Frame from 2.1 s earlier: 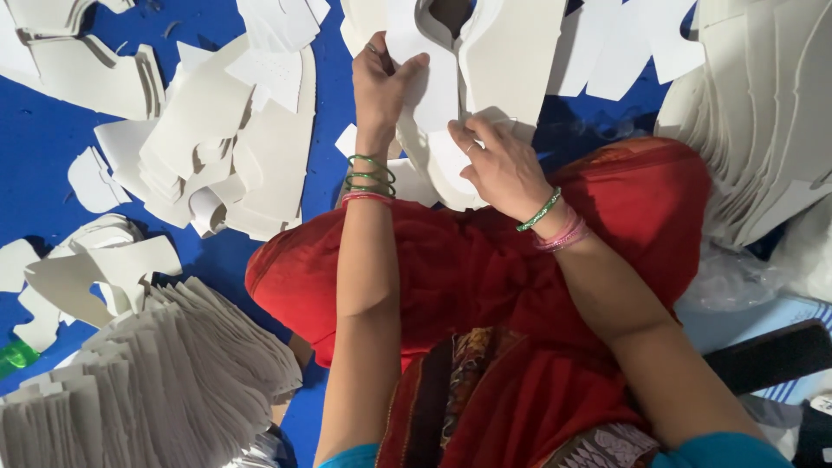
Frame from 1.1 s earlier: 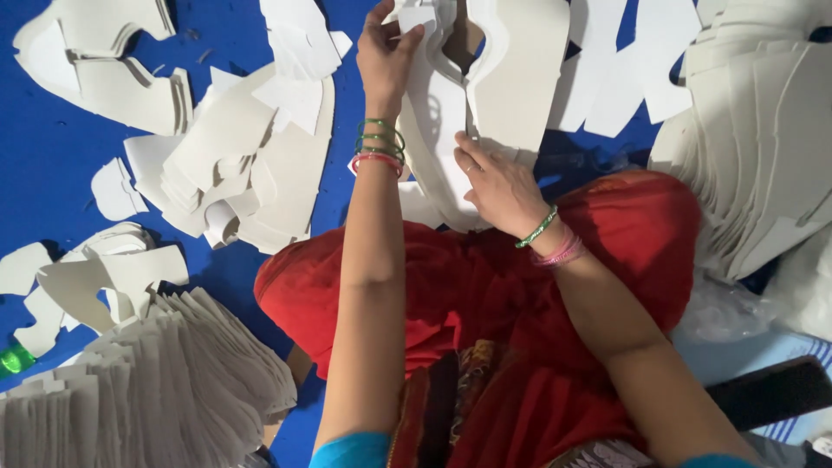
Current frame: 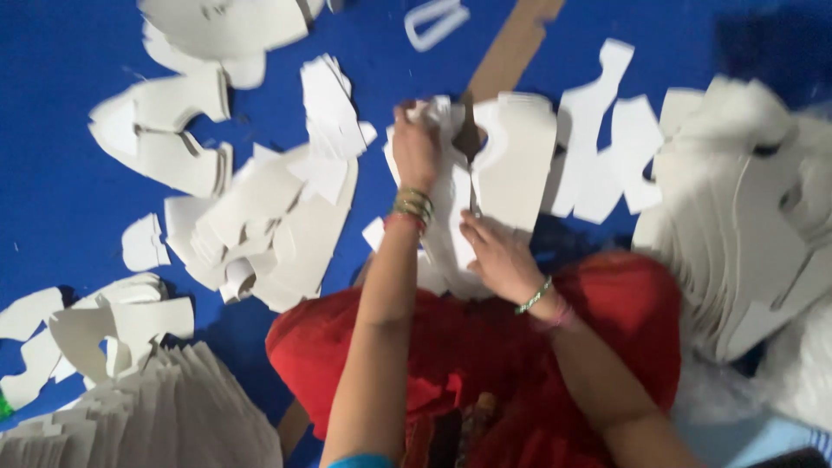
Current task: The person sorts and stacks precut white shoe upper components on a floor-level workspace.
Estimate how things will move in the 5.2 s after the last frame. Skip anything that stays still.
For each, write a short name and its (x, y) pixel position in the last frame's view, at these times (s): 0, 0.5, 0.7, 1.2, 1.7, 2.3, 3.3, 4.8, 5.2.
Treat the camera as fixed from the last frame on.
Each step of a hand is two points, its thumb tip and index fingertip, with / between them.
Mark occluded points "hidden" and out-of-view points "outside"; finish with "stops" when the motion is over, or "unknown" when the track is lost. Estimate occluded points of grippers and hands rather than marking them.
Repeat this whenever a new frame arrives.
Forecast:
white curved side lining piece: (449, 182) (438, 160) stops
white curved side lining piece: (419, 266) (419, 266) (419, 266) (419, 266) (384, 242) (439, 247) (561, 176) (504, 166) (501, 165)
left hand: (435, 127)/(426, 98) (468, 164)/(439, 129) (422, 189)/(411, 161) (385, 220)/(369, 207) (370, 205)/(344, 190) (457, 234)/(448, 225) (462, 235)/(470, 216) (462, 246)/(476, 230) (481, 247)/(485, 213)
right hand: (473, 263)/(463, 224) (464, 259)/(458, 219) (461, 260)/(456, 222) (473, 238)/(471, 222) (476, 237)/(474, 223) (444, 259)/(447, 222) (557, 191)/(566, 165) (509, 184)/(517, 152) (505, 177)/(531, 129)

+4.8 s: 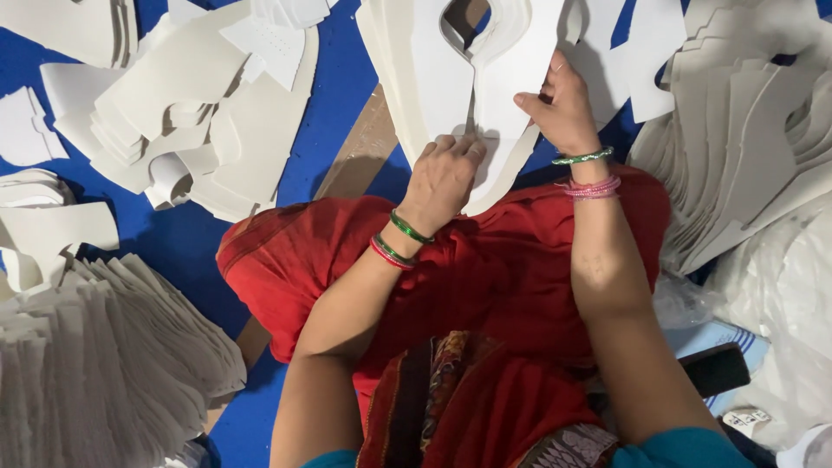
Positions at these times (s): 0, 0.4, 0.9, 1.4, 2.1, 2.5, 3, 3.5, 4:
cream U-shaped shoe upper with white toe patch: (774, 149) (774, 149) (774, 149) (774, 149) (774, 149) (774, 149) (774, 149) (774, 149) (798, 187)
left hand: (463, 167)/(479, 149) (484, 168)/(492, 128) (476, 163)/(492, 126) (473, 164)/(491, 125) (475, 168)/(492, 127) (475, 179)/(493, 135) (469, 178)/(472, 126) (494, 180)/(504, 139) (488, 184)/(501, 142)
right hand: (516, 94)/(529, 54) (513, 86)/(549, 24) (535, 28)/(543, 0) (530, 30)/(540, 0) (509, 35)/outside (507, 109)/(546, 74) (507, 84)/(534, 42) (730, 216)/(745, 220) (725, 214)/(777, 229)

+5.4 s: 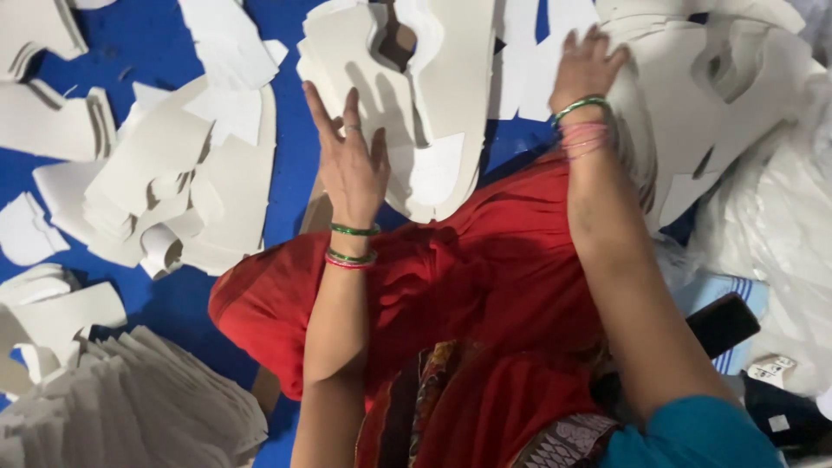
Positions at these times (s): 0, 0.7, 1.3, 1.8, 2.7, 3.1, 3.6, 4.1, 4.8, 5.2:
white curved side lining piece: (575, 32) (491, 166) (506, 87) (464, 97) (457, 82) (453, 85) (457, 79) (452, 74) (453, 75) (430, 62)
left hand: (376, 130)/(347, 88) (443, 161)/(458, 119) (432, 178)/(427, 151) (422, 192)/(426, 158) (462, 179)/(452, 144) (454, 182)/(451, 144) (448, 179)/(452, 139) (450, 179)/(454, 138) (447, 182)/(453, 138) (455, 184)/(451, 138)
right hand: (567, 78)/(579, 29) (524, 106)/(515, 98) (518, 88)/(521, 67) (483, 90)/(489, 81) (474, 84)/(478, 65) (467, 40)/(468, 11) (479, 26)/(478, 6) (473, 24)/(470, 2) (471, 26)/(470, 2) (473, 37)/outside

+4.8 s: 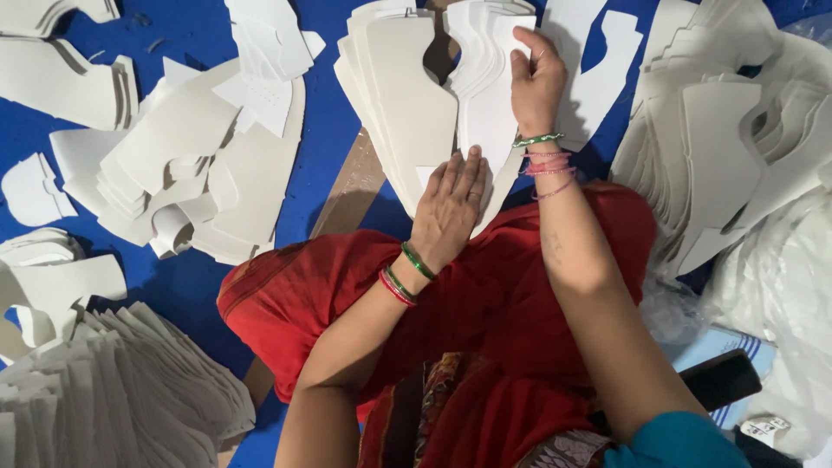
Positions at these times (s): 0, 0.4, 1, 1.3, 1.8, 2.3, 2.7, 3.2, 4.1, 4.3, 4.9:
white curved side lining piece: (494, 97) (475, 82) stops
white curved side lining piece: (269, 36) (269, 36) (268, 13) (267, 2) outside outside (220, 8) (434, 118) (372, 92) (305, 89) (402, 116)
left hand: (468, 199)/(481, 158) (476, 202)/(479, 157) (428, 181)/(437, 143) (439, 176)/(436, 140) (319, 20)/(305, 7) outside/(254, 2) (200, 27)/(218, 46) (408, 131)/(402, 107) (389, 132)/(371, 120) (338, 109)/(313, 87) (400, 117)/(385, 105)
right hand: (514, 50)/(518, 27) (512, 59)/(529, 21) (498, 72)/(526, 24) (474, 106)/(502, 55) (419, 151)/(421, 102) (413, 151)/(415, 101) (388, 157)/(407, 80) (412, 140)/(411, 127) (452, 177)/(458, 136) (436, 200)/(442, 167) (438, 200)/(437, 171)

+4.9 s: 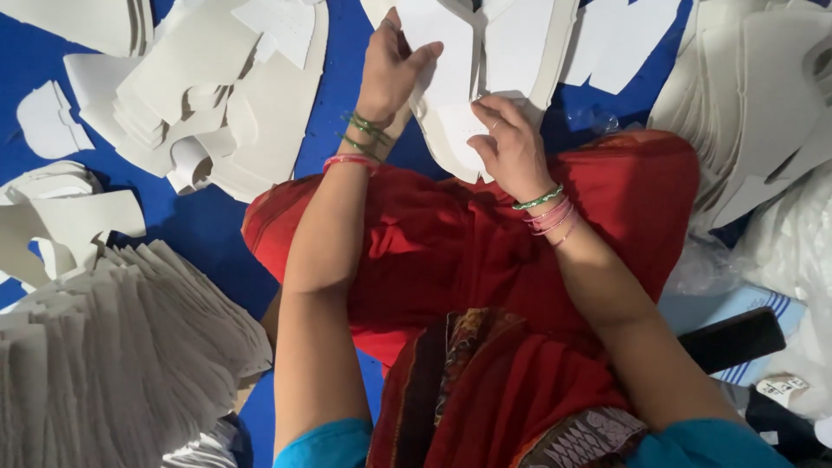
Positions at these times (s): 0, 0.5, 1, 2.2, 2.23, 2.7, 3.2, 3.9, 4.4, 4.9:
white curved side lining piece: (439, 45) (443, 41) (443, 48) (442, 27) (444, 24) (441, 19) (440, 21) (437, 31) stops
left hand: (437, 47)/(422, 33) (439, 41)/(422, 34) (441, 41)/(427, 32) outside outside outside outside outside (449, 92)/(435, 56) (414, 97)/(404, 59)
right hand: (472, 141)/(474, 107) (470, 141)/(474, 105) (467, 144)/(475, 99) (467, 151)/(460, 113) (468, 151)/(461, 112) (470, 142)/(465, 100) (465, 145)/(461, 104) (458, 147)/(452, 106) (487, 132)/(481, 111) (717, 161)/(748, 168)

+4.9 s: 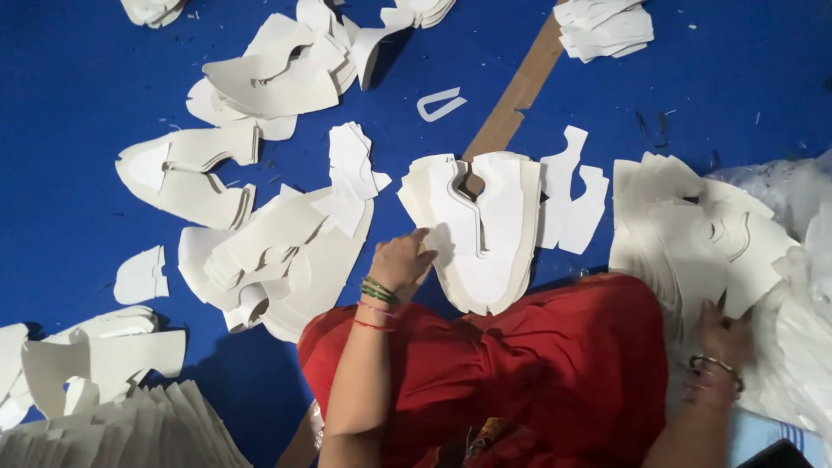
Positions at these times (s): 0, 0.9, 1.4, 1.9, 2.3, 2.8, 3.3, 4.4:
cream U-shaped shoe upper with white toe patch: (712, 254) (713, 278) (718, 268) (701, 170) (468, 214) (475, 225) stops
white curved side lining piece: (585, 212) (585, 212) (585, 212) (585, 212) (585, 212) (585, 212) (591, 198) (586, 190)
left hand: (434, 255)/(426, 231) (440, 262)/(434, 236) (440, 265)/(435, 239) (462, 256)/(458, 234) (444, 227)/(428, 210) (447, 232)/(402, 208) (439, 241)/(423, 207) (485, 281)/(492, 247)
right hand: (701, 304)/(733, 310) (707, 305)/(735, 334) (747, 295)/(762, 295) (758, 191)/(762, 157) (497, 253)/(508, 226) (513, 245)/(545, 226) (543, 215)/(559, 207) (579, 198)/(598, 181)

